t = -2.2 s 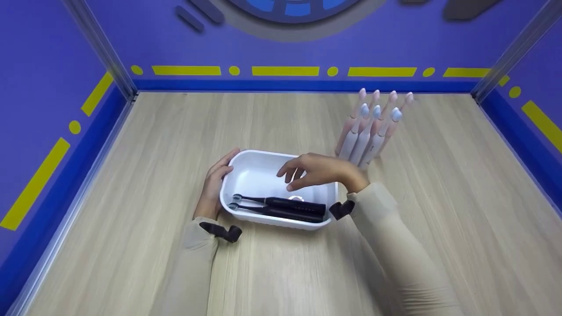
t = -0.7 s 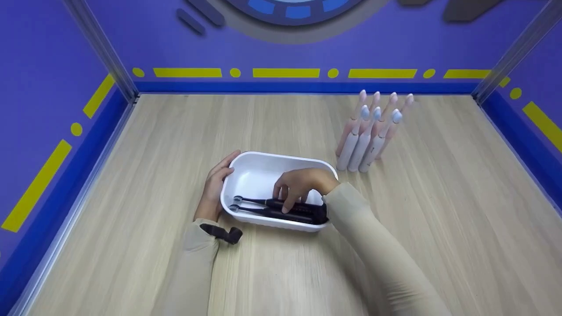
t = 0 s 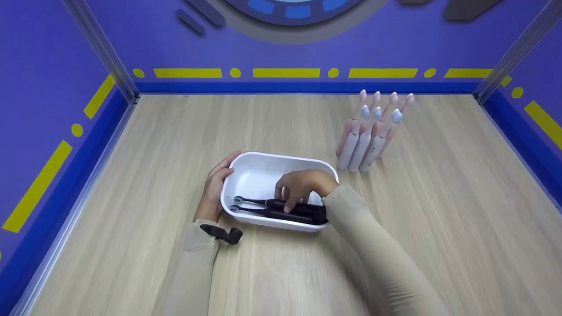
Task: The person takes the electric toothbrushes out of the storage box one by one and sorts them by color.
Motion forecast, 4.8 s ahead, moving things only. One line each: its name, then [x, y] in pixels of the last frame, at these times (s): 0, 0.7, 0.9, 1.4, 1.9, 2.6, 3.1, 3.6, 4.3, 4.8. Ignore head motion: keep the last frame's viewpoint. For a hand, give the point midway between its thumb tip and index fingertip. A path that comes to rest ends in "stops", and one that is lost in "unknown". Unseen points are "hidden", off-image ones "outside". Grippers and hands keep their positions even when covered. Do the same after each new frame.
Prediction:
black electric toothbrush with gold ring: [283, 205] [283, 205] [283, 204] [281, 194] [288, 181] [307, 164] [330, 153] [346, 148] [357, 157] [354, 164]
right hand: [286, 210] [287, 209] [287, 208] [284, 199] [290, 186] [311, 169] [334, 158] [351, 155] [361, 163] [357, 170]

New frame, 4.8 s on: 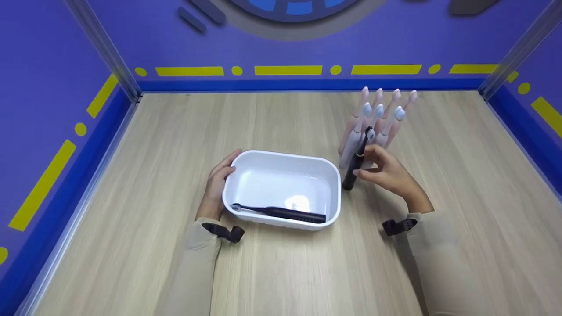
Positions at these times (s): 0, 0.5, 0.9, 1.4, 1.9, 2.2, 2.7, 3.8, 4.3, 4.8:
right hand: [359, 168] [360, 168] [359, 169] [364, 165] [374, 159] [379, 161] [371, 171] [307, 193] [295, 198] [288, 202]

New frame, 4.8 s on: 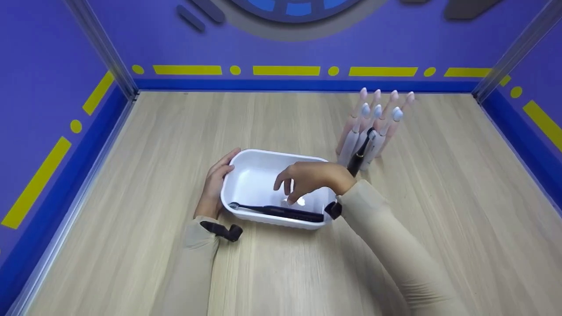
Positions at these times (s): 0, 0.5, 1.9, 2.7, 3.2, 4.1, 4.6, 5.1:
black electric toothbrush: [278, 212] [278, 212] [280, 211] [282, 205] [279, 199] [286, 183] [300, 179] [322, 180]
right hand: [286, 201] [277, 209] [281, 216] [284, 211] [282, 203] [289, 188] [304, 184] [325, 184]

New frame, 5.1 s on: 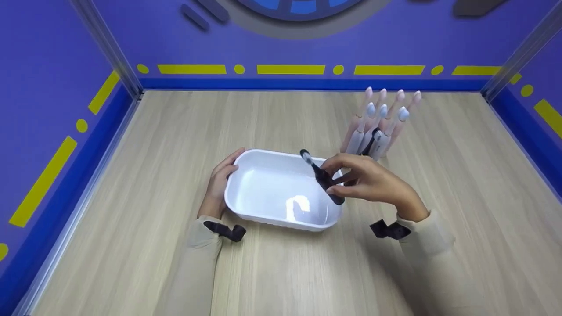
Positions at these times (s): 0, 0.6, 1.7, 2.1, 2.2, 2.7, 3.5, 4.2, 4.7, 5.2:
black electric toothbrush: [326, 181] [338, 178] [365, 169] [370, 168] [370, 168] [372, 167] [369, 168] [373, 168] stops
right hand: [329, 185] [343, 182] [369, 175] [374, 173] [375, 173] [377, 172] [372, 171] [375, 172] stops

